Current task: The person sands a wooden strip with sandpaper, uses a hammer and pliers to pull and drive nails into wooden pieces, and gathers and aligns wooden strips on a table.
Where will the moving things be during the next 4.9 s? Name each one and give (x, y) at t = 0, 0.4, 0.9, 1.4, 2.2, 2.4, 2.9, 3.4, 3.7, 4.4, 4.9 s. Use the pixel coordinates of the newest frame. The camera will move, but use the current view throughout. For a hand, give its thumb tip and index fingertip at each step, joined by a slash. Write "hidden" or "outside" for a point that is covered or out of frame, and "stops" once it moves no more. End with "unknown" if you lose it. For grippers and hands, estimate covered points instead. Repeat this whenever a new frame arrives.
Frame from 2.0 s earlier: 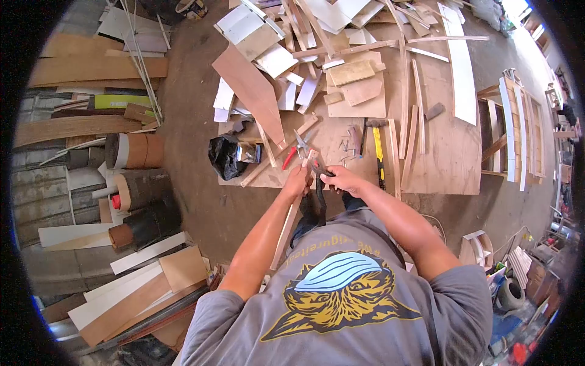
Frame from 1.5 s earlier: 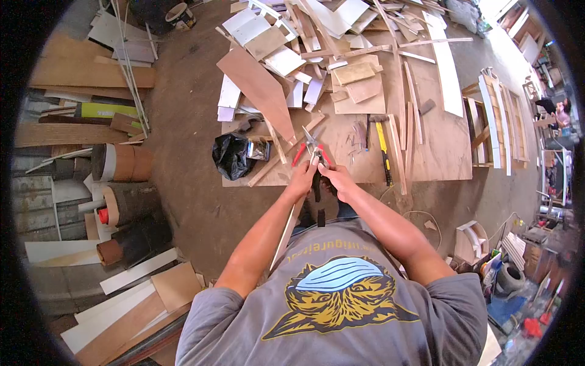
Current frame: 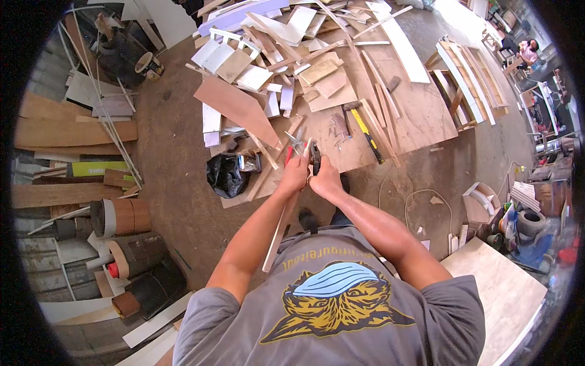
long pale wooden strip: (288, 207) (290, 205) (271, 185) (255, 191) (281, 191) (284, 193) (290, 206) (297, 176) (301, 161) (291, 147) (292, 148)
black-handled pliers: (316, 159) (321, 155) (332, 155) (327, 169) (343, 164) (340, 161) (331, 150) (360, 120) (357, 116) stops
left hand: (306, 151)/(311, 163) (311, 149)/(312, 159) (312, 148)/(311, 170) (314, 168)/(303, 181) (299, 154)/(294, 175) (300, 158)/(295, 179) (300, 160)/(299, 171) (311, 123)/(304, 119) (317, 121)/(311, 113) (300, 117)/(292, 107) (330, 129)/(330, 119)
right hand: (312, 174)/(320, 164) (321, 170)/(326, 162) (346, 158)/(338, 146) (343, 168)/(334, 162) (342, 168)/(344, 166) (335, 161)/(339, 163) (331, 144)/(335, 150) (362, 112)/(366, 111) (349, 135)/(346, 130) (346, 135)/(345, 133) (344, 123)/(344, 120)

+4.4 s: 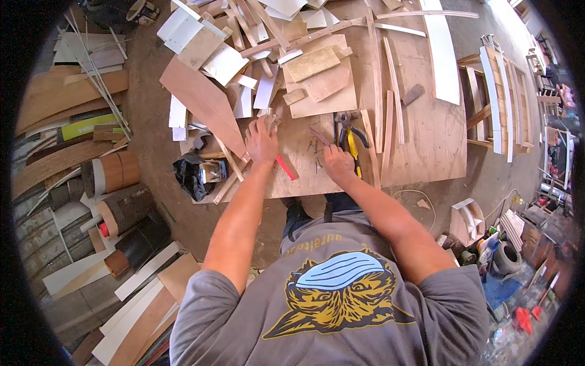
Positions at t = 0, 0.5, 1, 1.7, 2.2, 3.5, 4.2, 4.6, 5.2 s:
flat rusty file: (321, 138) (319, 139) (308, 138) (310, 140) (316, 134) stops
left hand: (273, 128)/(264, 116) (309, 148)/(312, 133) (299, 145)/(300, 133) (297, 141)/(293, 139) (290, 144)/(288, 141) (284, 173)/(282, 171) (239, 182)/(238, 178) (204, 182)/(201, 178) (209, 183)/(203, 178)
right hand: (328, 155)/(328, 152) (328, 146)/(328, 143) (318, 128)/(316, 125) (324, 146)/(323, 143) (319, 152)/(317, 147) (327, 153)/(328, 151) (299, 151)/(301, 146) (213, 170)/(215, 168) (243, 167)/(250, 165)

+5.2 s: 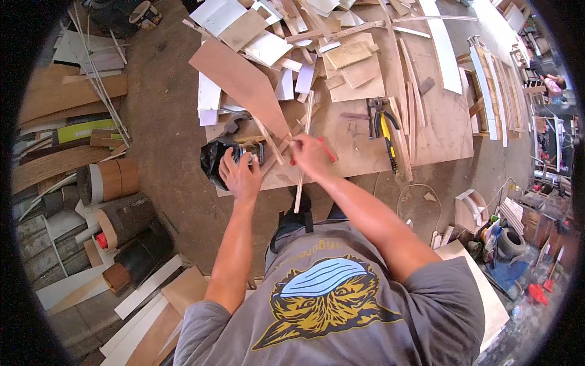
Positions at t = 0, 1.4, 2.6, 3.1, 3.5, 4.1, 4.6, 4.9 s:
black-handled pliers: (384, 118) (384, 118) (384, 118) (384, 118) (384, 118) (384, 118) (393, 109) (393, 116)
yellow and black hammer: (387, 132) (387, 132) (387, 132) (387, 132) (387, 132) (389, 127) (401, 131) (406, 135)
left hand: (255, 161)/(248, 155) (357, 146)/(355, 146) (353, 180)/(350, 165) (353, 176)/(350, 159) stops
right hand: (293, 143)/(297, 142) (364, 139)/(366, 137) (359, 161)/(360, 159) (360, 157)/(358, 156) (360, 158)/(362, 155) (389, 132)/(393, 132) (403, 128)/(399, 132) (406, 141)/(407, 143)

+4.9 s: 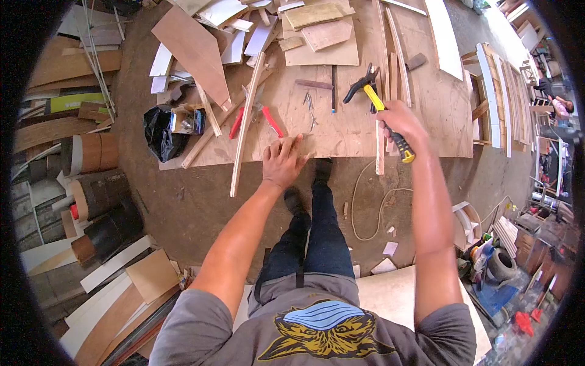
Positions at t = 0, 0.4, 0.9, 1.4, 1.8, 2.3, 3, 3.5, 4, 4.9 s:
black-handled pliers: (364, 85) (357, 78) (353, 91) stops
yellow and black hammer: (380, 110) (377, 107) (338, 143) (324, 160) (321, 160) (323, 160) (338, 156) (353, 132) (352, 92) (356, 101)
left hand: (305, 157)/(299, 135) (305, 157)/(298, 134) (304, 157)/(299, 134) (305, 156)/(300, 135) (306, 157)/(299, 135) (307, 156)/(299, 136) (302, 149)/(301, 139) (299, 137)/(294, 135) (295, 101)/(290, 102) (279, 99)/(275, 100)
right hand: (378, 116)/(379, 119) (382, 105)/(365, 102) (339, 162)/(345, 142) (325, 178)/(332, 158) (324, 178)/(331, 159) (325, 177)/(332, 159) (338, 174)/(346, 156) (352, 150)/(361, 131) (342, 107)/(348, 94) (313, 97)/(313, 95)

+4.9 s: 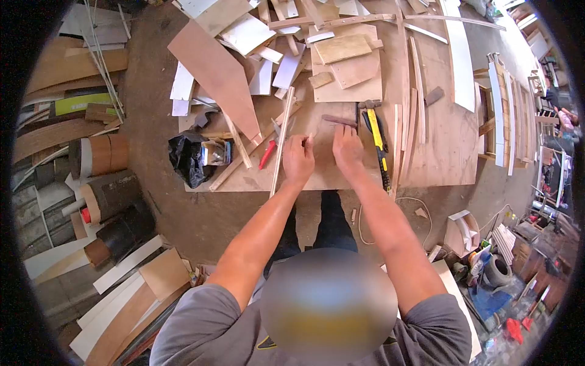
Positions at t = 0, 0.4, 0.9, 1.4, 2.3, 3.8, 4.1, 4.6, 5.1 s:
bunch of small nails: (342, 142) (337, 156) (336, 160) (341, 158) (284, 163) (298, 169) (252, 166) (190, 166) hidden
left hand: (309, 139)/(306, 140) (302, 149)/(299, 151) (308, 160)/(304, 163) (309, 161)/(305, 166) (279, 161)/(282, 165) (303, 170)/(297, 165) (251, 164)/(257, 161) (179, 168)/(181, 162) (348, 166)/(342, 158)
right hand: (339, 135)/(339, 132) (353, 134)/(357, 133) (335, 158)/(341, 153) (340, 158)/(342, 157) (287, 160)/(290, 165) (339, 161)/(348, 160) (261, 166)/(260, 160) (192, 174)/(191, 163) (376, 167)/(388, 159)

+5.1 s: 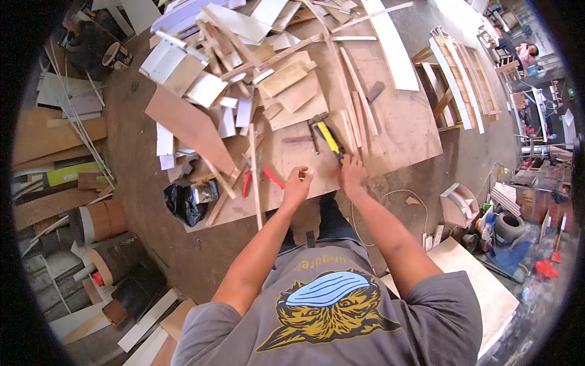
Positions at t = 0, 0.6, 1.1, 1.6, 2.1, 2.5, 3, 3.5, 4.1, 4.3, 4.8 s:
black-handled pliers: (325, 135) (325, 135) (304, 147) stops
yellow and black hammer: (333, 146) (275, 159) (261, 159) hidden hidden hidden hidden hidden hidden hidden hidden
flat rusty file: (297, 139) (297, 139) (283, 151) (283, 160) stops
thin black metal chisel: (314, 138) (314, 138) (288, 147) (296, 156) stops
stack of plywood offcuts: (292, 91) (292, 91) (292, 91) (291, 90) (293, 97) (288, 117) (241, 127) (240, 126) (249, 122) stops
left hand: (311, 173)/(306, 169) (280, 159)/(278, 167) (267, 157)/(255, 157) (273, 98)/(262, 98) (277, 84)/(264, 96) (269, 108)/(260, 118) (219, 122)/(210, 126) (217, 126)/(197, 137) (360, 152)/(338, 150) (373, 143)/(346, 142) (373, 141)/(349, 134)
right hand: (340, 169)/(348, 158) (329, 145)/(334, 133) (314, 153)/(315, 141) (319, 102)/(329, 94) (312, 86)/(317, 88) (310, 101)/(314, 103) (300, 111)/(300, 116) (329, 112)/(328, 115) (378, 135)/(378, 133) (391, 140)/(391, 139) (380, 133)/(383, 120)

